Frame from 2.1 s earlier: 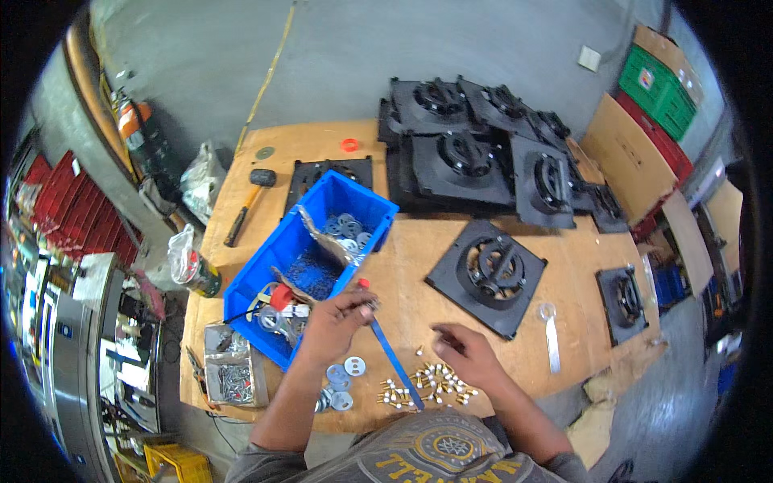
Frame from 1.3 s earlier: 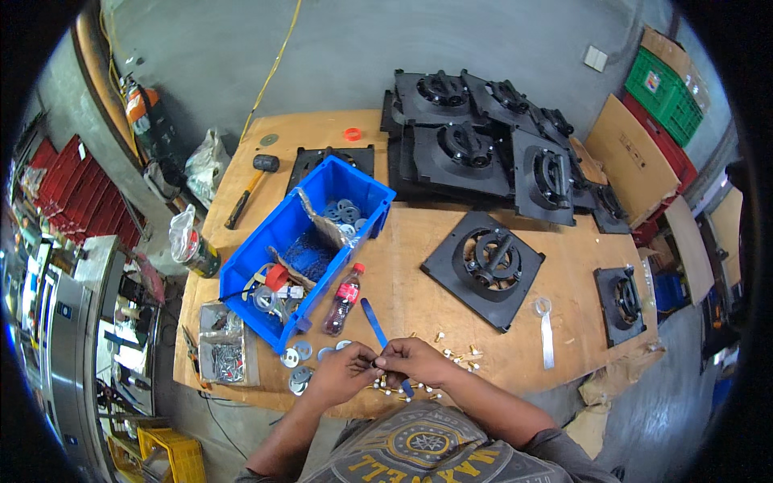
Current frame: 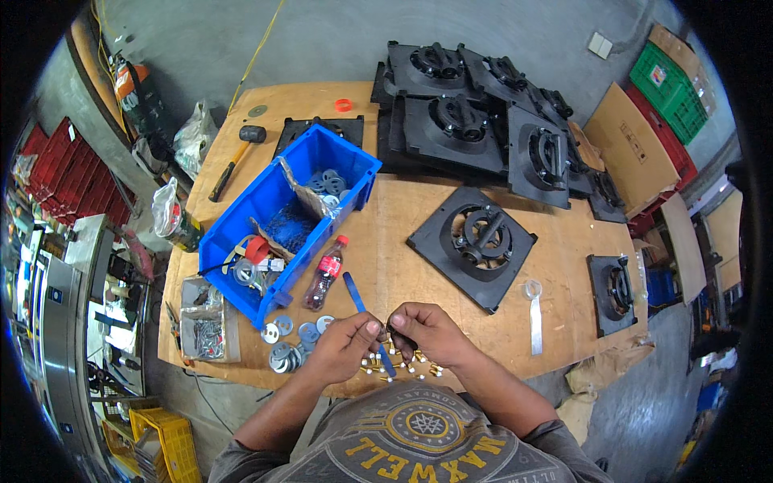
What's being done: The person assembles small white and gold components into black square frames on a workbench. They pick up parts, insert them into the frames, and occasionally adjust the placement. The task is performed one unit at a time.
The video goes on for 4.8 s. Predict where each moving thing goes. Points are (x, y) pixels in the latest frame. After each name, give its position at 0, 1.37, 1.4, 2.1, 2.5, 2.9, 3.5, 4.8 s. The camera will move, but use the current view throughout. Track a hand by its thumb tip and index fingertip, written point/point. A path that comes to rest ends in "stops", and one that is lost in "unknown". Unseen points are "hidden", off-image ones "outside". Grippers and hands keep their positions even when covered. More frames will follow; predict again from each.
small dark coil spring: (385, 333) (374, 338) (373, 330) (371, 326) (447, 355) (412, 338) (429, 340) hidden
round silver metal disc with holes: (325, 324) (325, 324) (325, 324) (325, 324) (328, 327) (391, 326) (420, 330) (362, 349)
left hand: (377, 324)/(379, 338) (365, 311)/(373, 331) (362, 308)/(371, 328) (379, 335)/(369, 323) (332, 337)/(324, 319) (380, 332)/(378, 335) (406, 337)/(410, 339) (359, 348)/(361, 346)
right hand: (392, 316)/(389, 333) (386, 344)/(379, 328) (383, 338)/(379, 322) (374, 331)/(374, 327) (444, 361)/(443, 352) (407, 346)/(413, 334) (415, 346)/(424, 335) (413, 352)/(416, 348)

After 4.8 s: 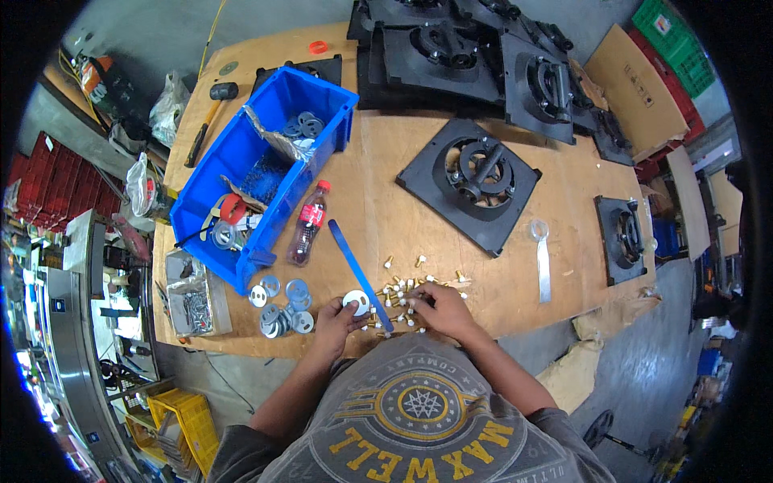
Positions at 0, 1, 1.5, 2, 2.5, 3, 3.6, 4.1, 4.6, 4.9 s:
round silver metal disc with holes: (355, 303) (337, 308) (327, 307) (340, 287) (366, 284) (382, 293) (381, 293) hidden hidden hidden
brass fitting with white cap: (407, 302) hidden hidden hidden (384, 283) (398, 296) (392, 292) hidden hidden hidden
left hand: (353, 301)/(356, 299) (342, 309)/(344, 308) (334, 307)/(330, 303) (346, 289)/(340, 281) (371, 281)/(382, 279) (383, 285)/(393, 286) (376, 283)/(391, 281) (367, 268)/(379, 259) (390, 250)/(395, 243) (383, 245)/(386, 240)
right hand: (411, 303)/(415, 298) (396, 327)/(400, 315) (393, 308)/(398, 298) (388, 300)/(392, 288) (381, 294)/(379, 272) (392, 307)/(395, 286) (388, 303)/(389, 281) (354, 289)/(355, 267) (373, 265)/(373, 246) (390, 255)/(389, 238)

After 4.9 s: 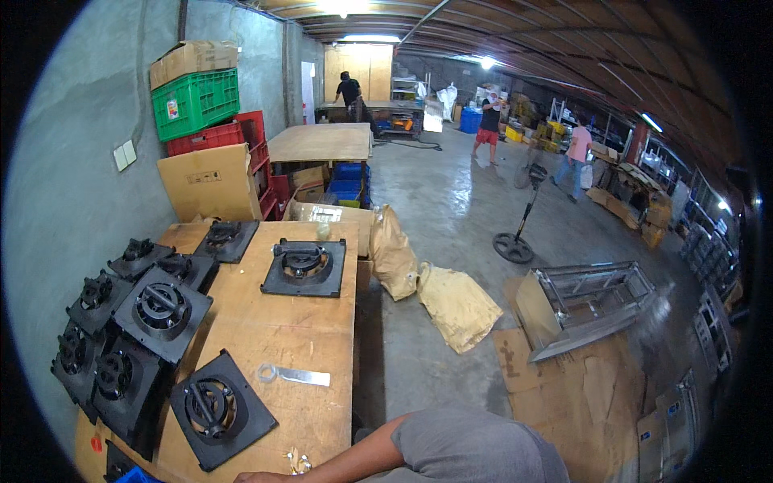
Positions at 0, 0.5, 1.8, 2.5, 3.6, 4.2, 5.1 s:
round silver metal disc with holes: hidden hidden hidden hidden outside outside (237, 444)
brass fitting with white cap: hidden hidden hidden hidden hidden outside (247, 452)
left hand: outside outside outside/(243, 481) outside outside outside (244, 450)/(229, 442)
right hand: outside outside outside/(262, 479) outside outside outside (241, 443)/(236, 439)

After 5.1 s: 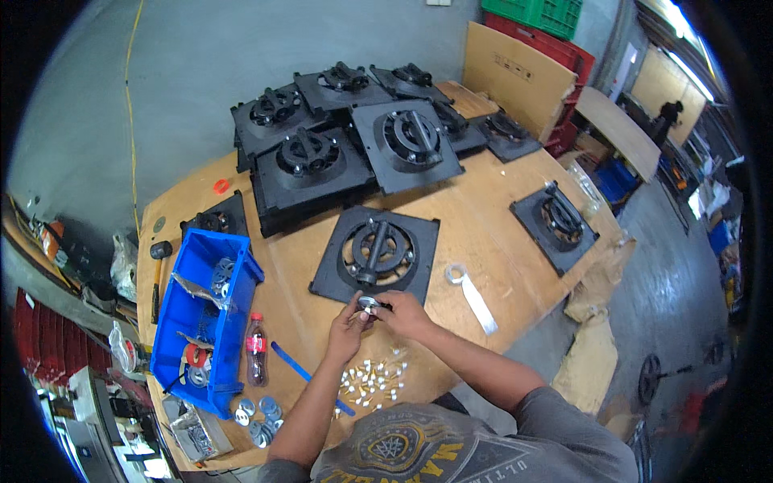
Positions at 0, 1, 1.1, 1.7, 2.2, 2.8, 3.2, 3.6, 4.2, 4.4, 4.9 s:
round silver metal disc with holes: (367, 302) (359, 294) (359, 293) (356, 288) (356, 289) (357, 289) (358, 289) (358, 289) (358, 290) (357, 287) (350, 287)
brass fitting with white cap: (365, 314) (352, 302) (354, 301) (352, 295) (350, 296) (351, 295) (354, 294) (353, 293) (352, 296) (350, 293) (341, 292)
left hand: (365, 311)/(359, 292) (351, 302)/(349, 300) (352, 300)/(350, 300) (357, 295)/(349, 290) (352, 296)/(352, 299) (352, 293)/(360, 299) (356, 290)/(360, 296) (351, 289)/(363, 298) (351, 290)/(354, 301) (344, 289)/(350, 297) (342, 290)/(343, 297)
right hand: (374, 307)/(372, 299) (370, 295)/(349, 284) (369, 291)/(348, 283) (367, 291)/(346, 281) (365, 290)/(345, 282) (365, 291)/(347, 280) (368, 290)/(349, 281) (367, 290)/(348, 280) (366, 290)/(347, 280) (368, 289)/(349, 280) (363, 292)/(342, 280)

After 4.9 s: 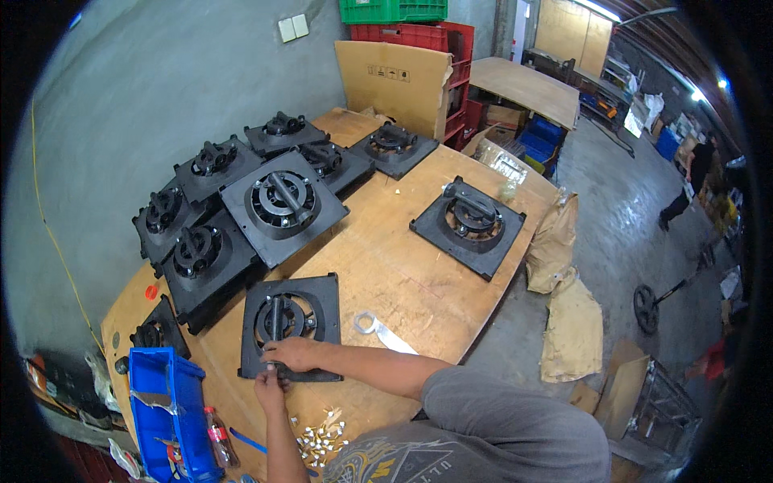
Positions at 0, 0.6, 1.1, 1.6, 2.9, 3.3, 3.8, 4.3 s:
left hand: (270, 367)/(274, 371) (267, 372)/(273, 370) (265, 359)/(273, 358) (263, 360)/(275, 359) (255, 366)/(268, 364) (267, 360)/(275, 361) (281, 367)/(284, 364) (286, 366)/(282, 370)
right hand: (286, 365)/(264, 359) (273, 368)/(260, 362) (265, 363)/(259, 358) (264, 364)/(253, 358) (271, 369)/(254, 359) (275, 365)/(257, 354) (282, 365)/(267, 358) (292, 361)/(270, 357)

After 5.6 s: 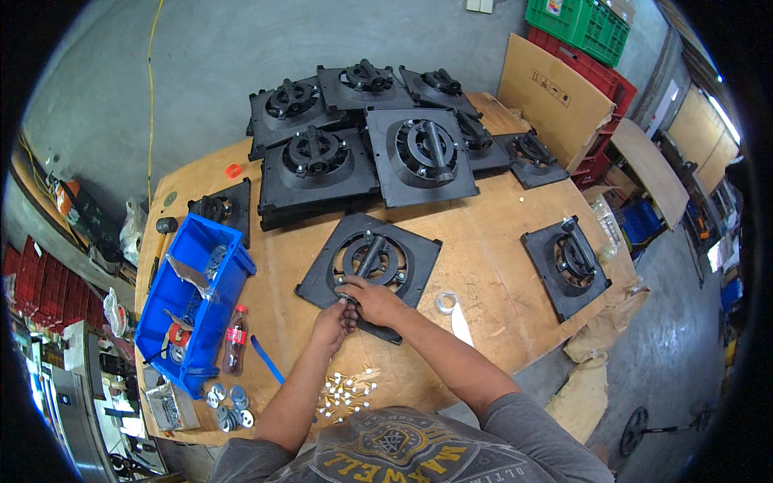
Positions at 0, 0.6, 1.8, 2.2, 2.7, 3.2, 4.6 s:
left hand: (343, 301)/(351, 308) (345, 302)/(349, 308) (347, 304)/(344, 306) (341, 300)/(351, 307) (342, 302)/(342, 308) (342, 298)/(347, 307) (361, 304)/(336, 286)
right hand: (358, 303)/(340, 290) (358, 306)/(340, 290) (358, 305)/(339, 290) (358, 306)/(339, 289) (358, 307)/(339, 290) (358, 307)/(339, 289) (389, 332)/(387, 321)

